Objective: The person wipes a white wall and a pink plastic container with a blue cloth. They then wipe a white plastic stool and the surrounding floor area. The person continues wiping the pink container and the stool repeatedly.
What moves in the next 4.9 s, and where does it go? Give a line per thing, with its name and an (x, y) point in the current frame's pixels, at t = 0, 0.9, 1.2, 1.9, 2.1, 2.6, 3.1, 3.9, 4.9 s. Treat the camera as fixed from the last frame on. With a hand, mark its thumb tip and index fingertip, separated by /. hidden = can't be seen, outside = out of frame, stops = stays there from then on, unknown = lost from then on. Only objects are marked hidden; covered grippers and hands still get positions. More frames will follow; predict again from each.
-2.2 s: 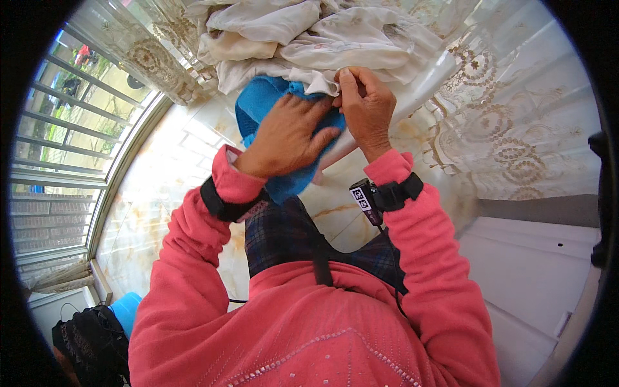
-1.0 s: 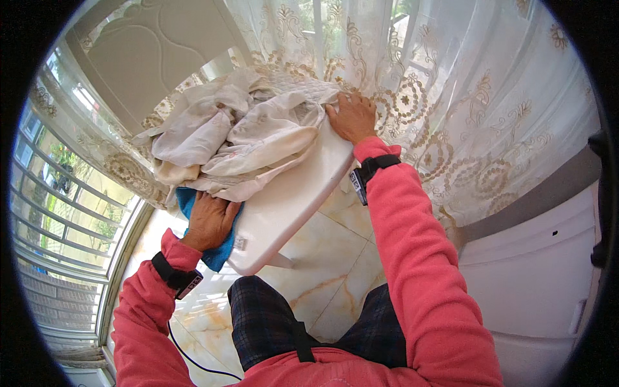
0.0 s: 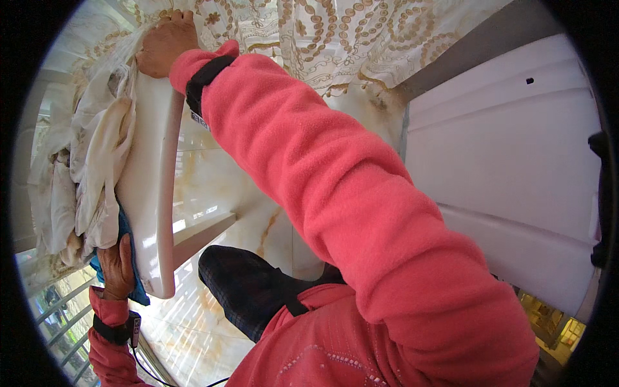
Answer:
blue cloth: (128, 256) (132, 221) (129, 235) (141, 257) (145, 256) (149, 253) (134, 250) (132, 249) (148, 248)
left hand: (120, 252)/(119, 233) (135, 217)/(121, 177) (135, 210)/(121, 173) (184, 247)/(156, 209) (172, 261)/(142, 235) (197, 244)/(175, 208) (116, 218)/(98, 189) (111, 202)/(93, 180) (112, 217)/(112, 198)
right hand: (141, 56)/(157, 37) (142, 54)/(153, 34) (142, 99)/(152, 71) (151, 165)/(153, 148) (151, 166)/(154, 154) (148, 164)/(152, 152) (146, 164)/(135, 144) (147, 160)/(139, 144) (164, 249)/(148, 228)

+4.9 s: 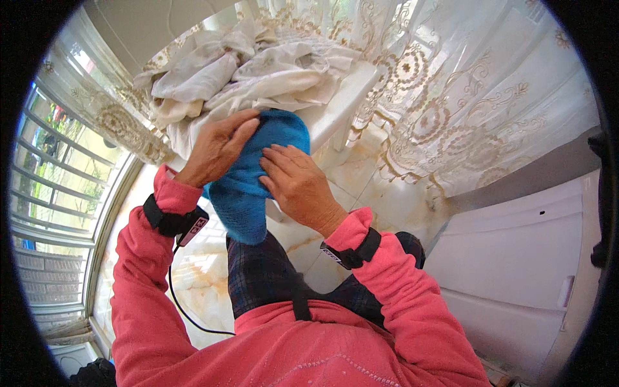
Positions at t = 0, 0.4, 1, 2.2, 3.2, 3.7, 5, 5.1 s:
blue cloth: (251, 169) (324, 108) (350, 72) (347, 88) (336, 92) (283, 137) (315, 144) (321, 138)
left hand: (251, 126)/(255, 118) (247, 145)/(245, 127) (257, 152)/(247, 130) (248, 148)/(241, 130) (257, 147)/(246, 128) (253, 150)/(248, 122) (235, 148)/(232, 122) (233, 147)/(230, 121)
right hand: (264, 180)/(267, 158) (342, 96)/(345, 89) (363, 74)/(368, 71) (347, 102)/(365, 97) (344, 104)/(353, 94) (290, 166)/(292, 151) (292, 162)/(299, 146) (297, 157)/(306, 139)

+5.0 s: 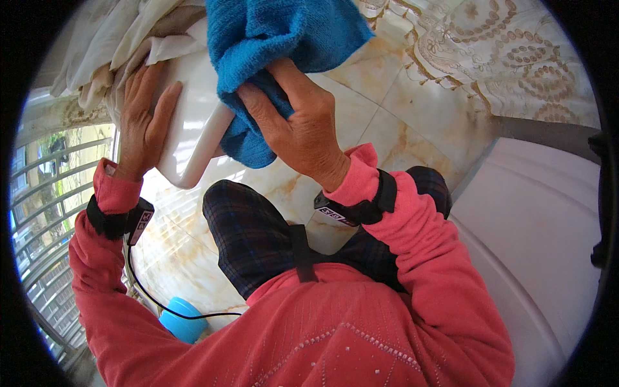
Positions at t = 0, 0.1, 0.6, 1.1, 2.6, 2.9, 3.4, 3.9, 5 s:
blue cloth: (276, 48) (286, 36) (280, 64) (240, 156) (242, 102) (282, 125) (237, 110) (239, 127) (260, 130)
left hand: (172, 93)/(164, 61) (171, 93)/(161, 61) (163, 90)/(152, 59) (215, 144)/(191, 63) (204, 136)/(190, 64) (201, 137)/(189, 66) (206, 139)/(194, 63) (206, 140)/(191, 64) (213, 138)/(198, 65)
right hand: (241, 90)/(246, 61) (247, 80)/(256, 45) (271, 61)/(275, 59) (216, 205)/(215, 195) (245, 126)/(234, 122) (280, 137)/(279, 136) (242, 121)/(234, 119) (234, 116)/(228, 115) (267, 136)/(268, 139)

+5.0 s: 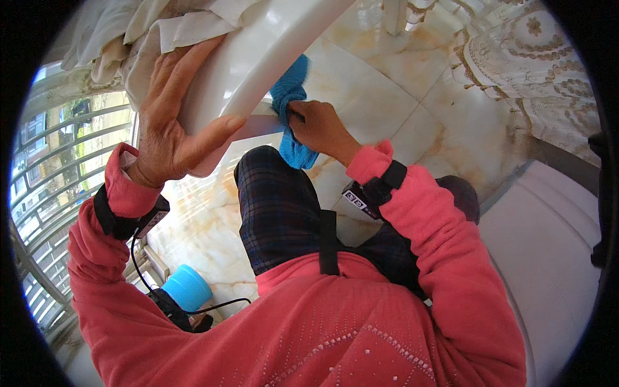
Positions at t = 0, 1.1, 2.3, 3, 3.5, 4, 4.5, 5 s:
blue cloth: (290, 111) (282, 142) (269, 175) (232, 150) (220, 101) (202, 127) (114, 117) (114, 90)
left hand: (234, 124)/(221, 39) (239, 115)/(226, 38) (226, 93)/(220, 40) (170, 76)/(179, 39) (181, 62)/(174, 20) (154, 91)/(162, 70) (104, 128)/(99, 119) (80, 98)/(84, 85)
right hand: (297, 119)/(298, 122) (271, 144)/(275, 138) (264, 141)/(263, 129) (171, 77)/(177, 60) (199, 10)/(200, 8) (208, 36)/(205, 22) (225, 33)/(229, 24) (227, 30)/(235, 24)

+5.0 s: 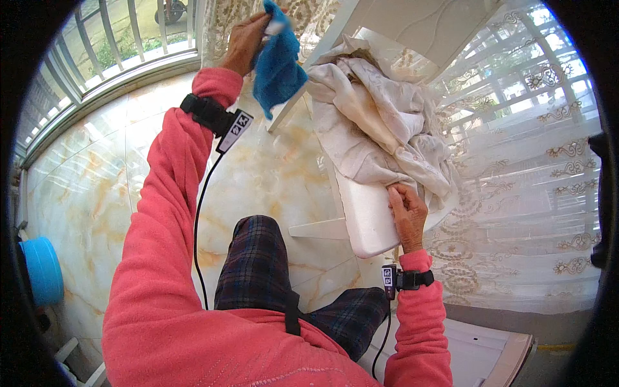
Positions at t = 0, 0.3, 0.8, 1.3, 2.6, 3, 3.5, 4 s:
blue cloth: (278, 66) (285, 52) (298, 58) (274, 108) (320, 187) (347, 212) (367, 200) (372, 201)
left hand: (271, 15)/(280, 15) (302, 9)/(300, 5) (317, 40)/(320, 37) (280, 96)/(280, 97) (326, 201)/(330, 182) (340, 223)/(350, 209) (372, 229)/(385, 214) (372, 223)/(384, 207)
right hand: (391, 192)/(391, 189) (391, 192)/(390, 189) (391, 193)/(391, 191) (391, 196)/(390, 193) (391, 193)/(391, 189) (389, 193)/(390, 190) (400, 187)/(398, 186) (390, 271)/(391, 268)

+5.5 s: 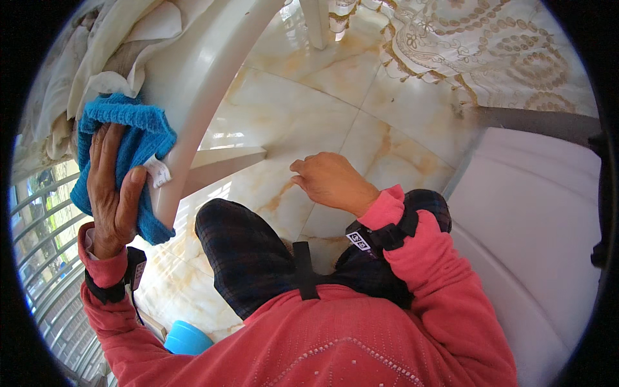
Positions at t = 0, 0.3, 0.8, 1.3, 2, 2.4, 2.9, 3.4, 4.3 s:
blue cloth: (126, 160) (121, 168) (130, 168) (136, 163) (148, 162) (154, 159) (211, 196) hidden hidden
left hand: (137, 171)/(119, 119) (130, 180)/(113, 127) (157, 184)/(144, 133) (170, 178)/(159, 139) (181, 176)/(168, 135) (180, 169)/(171, 133) (212, 136)/(216, 120) unknown
right hand: (297, 181)/(298, 173) (296, 176)/(299, 169) (282, 210)/(284, 201) (304, 254)/(301, 256) (408, 306)/(392, 296) (559, 335)/(559, 316) unknown

